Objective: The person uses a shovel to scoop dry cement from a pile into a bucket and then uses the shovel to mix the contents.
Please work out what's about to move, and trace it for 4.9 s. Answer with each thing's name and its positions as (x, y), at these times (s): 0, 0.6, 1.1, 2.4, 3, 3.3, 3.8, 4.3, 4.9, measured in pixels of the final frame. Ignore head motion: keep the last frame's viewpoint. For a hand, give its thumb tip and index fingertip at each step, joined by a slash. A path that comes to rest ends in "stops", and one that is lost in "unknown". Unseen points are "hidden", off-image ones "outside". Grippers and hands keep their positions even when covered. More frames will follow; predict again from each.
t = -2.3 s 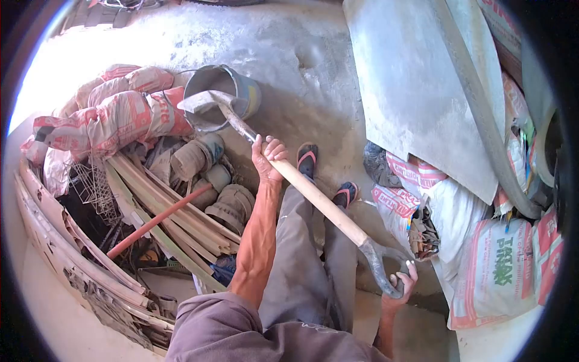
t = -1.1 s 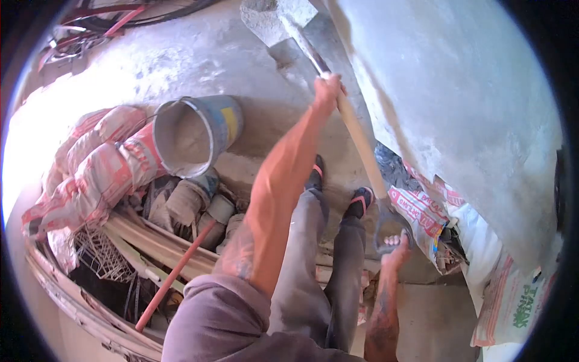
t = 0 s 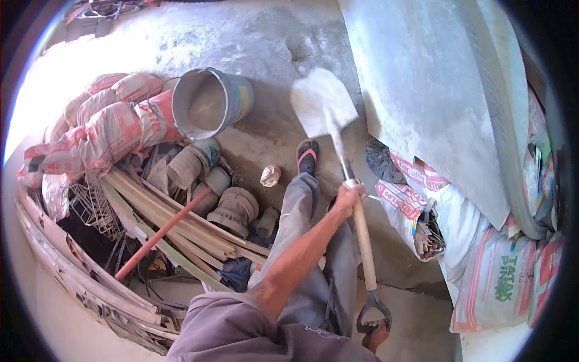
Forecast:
shovel with wooden shaft: (356, 204) (324, 113) (308, 120) (353, 173) (310, 101) (290, 176) (333, 214) (361, 199) (281, 95)
left hand: (363, 184)/(360, 188) (327, 95)/(325, 100) (299, 94)/(297, 96) (356, 159)/(353, 160) (307, 79)/(304, 80) (267, 149)/(278, 147) (336, 191)/(332, 194) (362, 181)/(360, 183) (272, 69)/(270, 72)
right hand: (383, 320)/(380, 322) (381, 226)/(379, 231) (391, 230)/(392, 232) (389, 289)/(384, 295) (389, 223)/(385, 225) (403, 271)/(405, 270) (396, 317)/(392, 316) (402, 306)/(396, 310) (375, 218)/(373, 220)

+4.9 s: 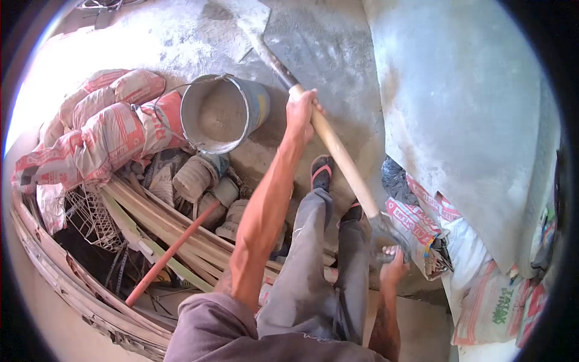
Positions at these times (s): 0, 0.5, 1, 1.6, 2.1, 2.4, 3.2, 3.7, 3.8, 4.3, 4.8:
shovel with wooden shaft: (318, 122) (320, 221) (384, 254) (339, 147) (360, 174) (330, 226) (359, 229) (357, 177) (362, 183) (360, 199) (316, 132)
left hand: (314, 92)/(311, 95) (296, 191)/(301, 191) (390, 235)/(386, 237) (333, 116)/(332, 119) (348, 162)/(344, 162) (306, 201)/(313, 202) (359, 208)/(358, 210) (356, 155)/(353, 156) (362, 160)/(358, 161) (362, 180)/(360, 182) (313, 104)/(310, 106)
right hand: (397, 249)/(395, 250) (415, 300)/(418, 298) (408, 343)/(402, 348) (405, 246)/(402, 250) (419, 285)/(421, 281) (424, 305)/(428, 301) (398, 317)/(393, 323) (417, 274)/(414, 281) (410, 283)/(406, 289) (406, 297)/(402, 301) (383, 236)/(380, 243)

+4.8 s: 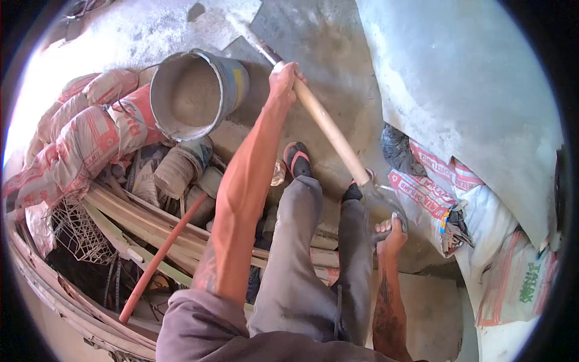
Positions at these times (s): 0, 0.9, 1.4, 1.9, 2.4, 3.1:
shovel with wooden shaft: (304, 95) (359, 327) (408, 188) (365, 63) (408, 197) hidden
left hand: (297, 65)/(293, 68) (354, 295)/(358, 283) (413, 178)/(411, 182) (361, 46)/(359, 51) (433, 196)/(420, 183) outside
right hand: (396, 213)/(393, 222) (445, 358)/(449, 356) (437, 308)/(433, 313) (440, 186)/(437, 196) (479, 320)/(476, 322) unknown

